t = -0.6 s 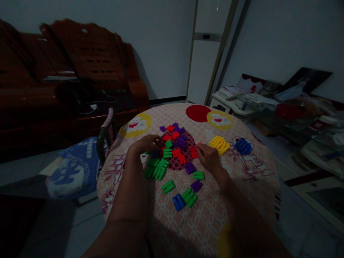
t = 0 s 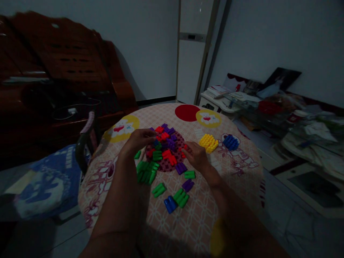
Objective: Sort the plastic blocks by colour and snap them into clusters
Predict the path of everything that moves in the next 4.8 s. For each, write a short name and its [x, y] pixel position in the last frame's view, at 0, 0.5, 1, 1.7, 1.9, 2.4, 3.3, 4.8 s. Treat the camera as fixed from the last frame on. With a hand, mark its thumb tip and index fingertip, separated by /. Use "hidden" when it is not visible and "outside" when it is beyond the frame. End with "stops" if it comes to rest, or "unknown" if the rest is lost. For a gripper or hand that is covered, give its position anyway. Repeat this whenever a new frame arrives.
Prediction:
blue plastic block: [157, 143] [188, 140] [228, 139] hidden hidden hidden hidden hidden
blue plastic block: [170, 204] [170, 204] [170, 204] [170, 204] [170, 204] [170, 206] [228, 142] hidden
left hand: [158, 141]/[159, 137] [192, 142]/[188, 139] [182, 135]/[180, 133] [162, 130]/[161, 129] [150, 125]/[150, 125] [148, 124]/[148, 124] [148, 125]/[148, 124] [157, 146]/[163, 140]
right hand: [182, 150]/[181, 145] [191, 142]/[190, 139] [232, 139]/[229, 137] [206, 144]/[205, 145] [171, 191]/[172, 185] [169, 203]/[168, 202] [234, 146]/[231, 146] [208, 164]/[209, 168]

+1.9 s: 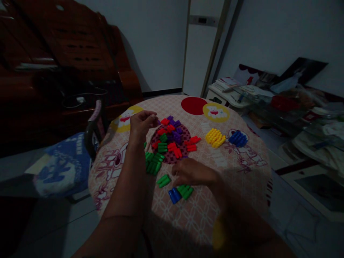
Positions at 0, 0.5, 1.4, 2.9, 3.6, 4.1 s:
blue plastic block: [175, 195] [175, 196] [236, 138] hidden hidden hidden
left hand: [156, 116]/[156, 115] [155, 115]/[154, 114] [155, 115]/[154, 115] [163, 138]/[168, 132] [172, 137]/[175, 133] [178, 133]/[179, 131]
right hand: [176, 183]/[176, 177] [173, 194]/[173, 193] [242, 142]/[239, 142] [214, 158]/[214, 163] [215, 159]/[215, 163] [216, 157]/[214, 160]

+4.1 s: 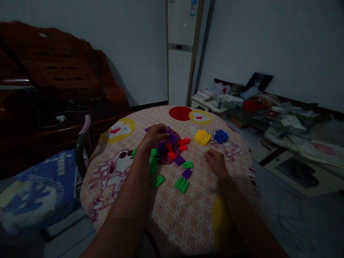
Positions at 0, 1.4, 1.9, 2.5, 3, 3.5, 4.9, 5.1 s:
purple plastic block: hidden [209, 150] [203, 155] [186, 156] stops
bunch of red and purple blocks: [168, 143] [168, 143] [168, 143] [168, 143] [166, 143] hidden [162, 150] [168, 153]
left hand: [169, 136]/[170, 134] [206, 150]/[209, 148] [201, 153]/[204, 152] [164, 127]/[162, 123] [170, 134]/[167, 130] unknown
right hand: [204, 153]/[204, 156] [233, 150]/[234, 151] [232, 151]/[233, 152] [232, 151]/[233, 152] [233, 150]/[234, 152] [232, 151]/[233, 151] [233, 148]/[233, 150] [225, 146]/[224, 147]

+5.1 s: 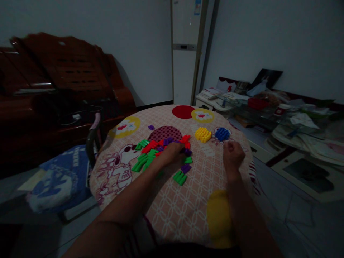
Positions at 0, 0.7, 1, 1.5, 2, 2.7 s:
purple plastic block: hidden [228, 139] [236, 144] stops
purple plastic block: [151, 128] [151, 128] [151, 128] [153, 128] [165, 123] hidden
left hand: [183, 155]/[183, 154] [169, 133]/[169, 126] [152, 131]/[150, 125] [154, 131]/[152, 129] [166, 127]/[166, 123] [214, 147]/[216, 145]
right hand: [225, 142]/[224, 144] [228, 141]/[229, 142] [237, 145]/[239, 147] [235, 150]/[235, 147] [235, 150]/[235, 148] [234, 150]/[235, 145]

